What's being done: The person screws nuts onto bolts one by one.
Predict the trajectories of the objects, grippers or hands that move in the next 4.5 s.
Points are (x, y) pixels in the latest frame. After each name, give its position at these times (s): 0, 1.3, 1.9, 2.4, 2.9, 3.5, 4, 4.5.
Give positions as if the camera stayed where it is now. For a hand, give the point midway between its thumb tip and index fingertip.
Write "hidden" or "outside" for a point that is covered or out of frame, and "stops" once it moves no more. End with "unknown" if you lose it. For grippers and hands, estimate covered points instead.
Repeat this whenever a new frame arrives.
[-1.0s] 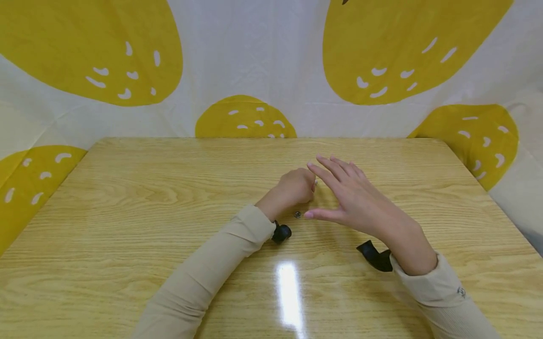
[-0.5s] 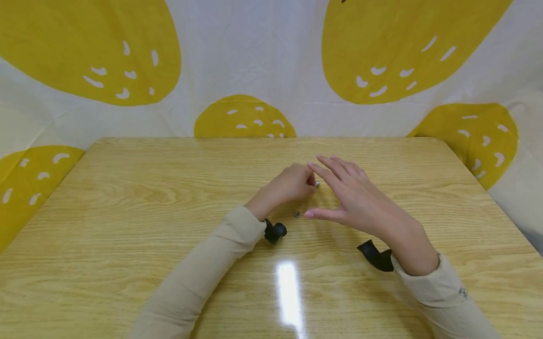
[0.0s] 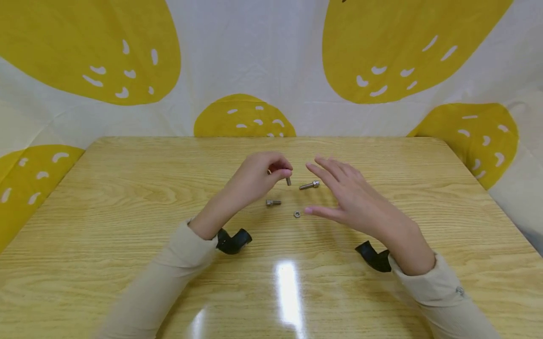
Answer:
long silver bolt: (288, 180) (283, 191) stops
silver hex nut: (297, 215) (298, 213) (298, 194) (296, 192) stops
left hand: (291, 173) (277, 195) (274, 195) stops
right hand: (307, 189) (299, 218) (299, 199) (299, 194) stops

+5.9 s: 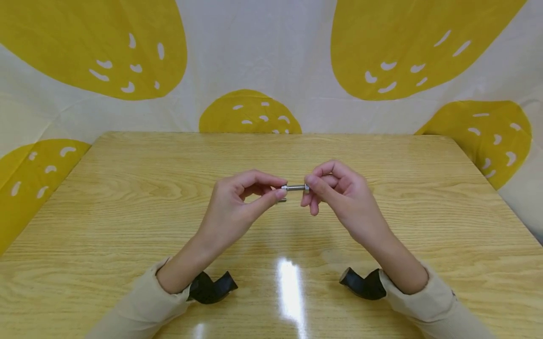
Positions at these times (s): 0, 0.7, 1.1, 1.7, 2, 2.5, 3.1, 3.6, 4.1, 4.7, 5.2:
right hand: (308, 184) (303, 191) (305, 188) (299, 192) (301, 193) (303, 192) (303, 192) (304, 195) stops

